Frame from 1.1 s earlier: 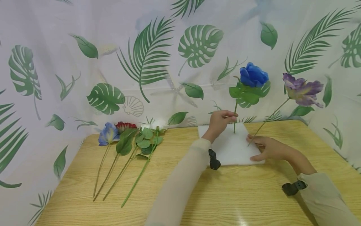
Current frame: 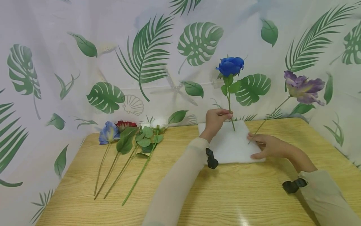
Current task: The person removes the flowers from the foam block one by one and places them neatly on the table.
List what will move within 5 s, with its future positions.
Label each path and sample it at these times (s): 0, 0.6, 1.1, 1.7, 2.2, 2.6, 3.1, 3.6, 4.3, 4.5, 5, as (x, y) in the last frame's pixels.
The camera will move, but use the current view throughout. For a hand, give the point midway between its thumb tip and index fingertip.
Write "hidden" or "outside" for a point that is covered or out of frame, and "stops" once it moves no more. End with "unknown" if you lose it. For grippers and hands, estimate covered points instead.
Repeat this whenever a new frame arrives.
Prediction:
blue rose with leafy green stem: (229, 85) (224, 85) (217, 86) (203, 88) (192, 88) (186, 88) (184, 86) (175, 83) (172, 96) (171, 102) (167, 115)
left hand: (233, 114) (232, 114) (231, 113) (225, 110) (215, 111) (211, 114) (207, 117) (193, 119) (173, 130) (170, 132) (165, 140)

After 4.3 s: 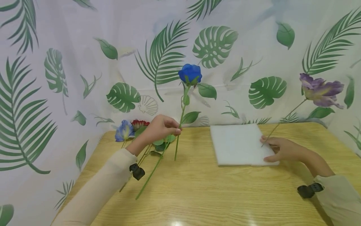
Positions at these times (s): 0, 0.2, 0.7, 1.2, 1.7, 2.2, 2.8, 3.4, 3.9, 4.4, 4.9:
blue rose with leafy green stem: (186, 97) (185, 103) (181, 115) (179, 120) (178, 125) (179, 130) (181, 134) (182, 136) (183, 137) stops
left hand: (186, 130) (183, 132) (178, 140) (176, 145) (176, 150) (178, 154) stops

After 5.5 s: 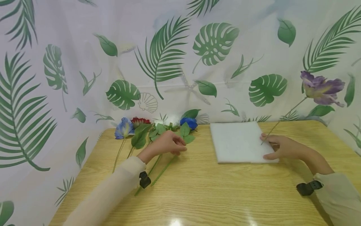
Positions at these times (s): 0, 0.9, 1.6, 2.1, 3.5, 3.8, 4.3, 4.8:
purple flower with thin stem: (308, 96) (308, 96) (308, 96) (308, 96) (293, 99) (295, 100) (283, 96) (278, 96)
left hand: (191, 145) (245, 122) (266, 124) (271, 125) (270, 130) (268, 132) (265, 132) (265, 131)

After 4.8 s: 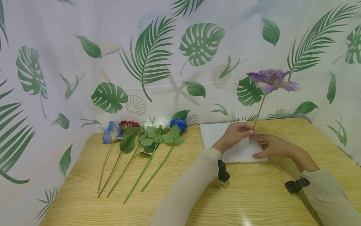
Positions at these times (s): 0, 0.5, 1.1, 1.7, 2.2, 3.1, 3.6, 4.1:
purple flower with thin stem: (265, 95) (257, 86) (250, 87) (244, 89) (239, 90) (226, 94) (213, 98) (204, 105)
left hand: (253, 130) (251, 123) (242, 124) (233, 125) (223, 127) (202, 128) (194, 133) (189, 139)

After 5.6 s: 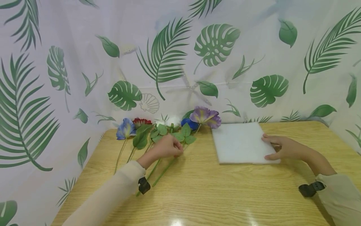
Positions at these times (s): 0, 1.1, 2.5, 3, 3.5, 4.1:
purple flower with thin stem: (200, 126) (195, 127) (200, 135) stops
left hand: (187, 149) (195, 154) (195, 161) stops

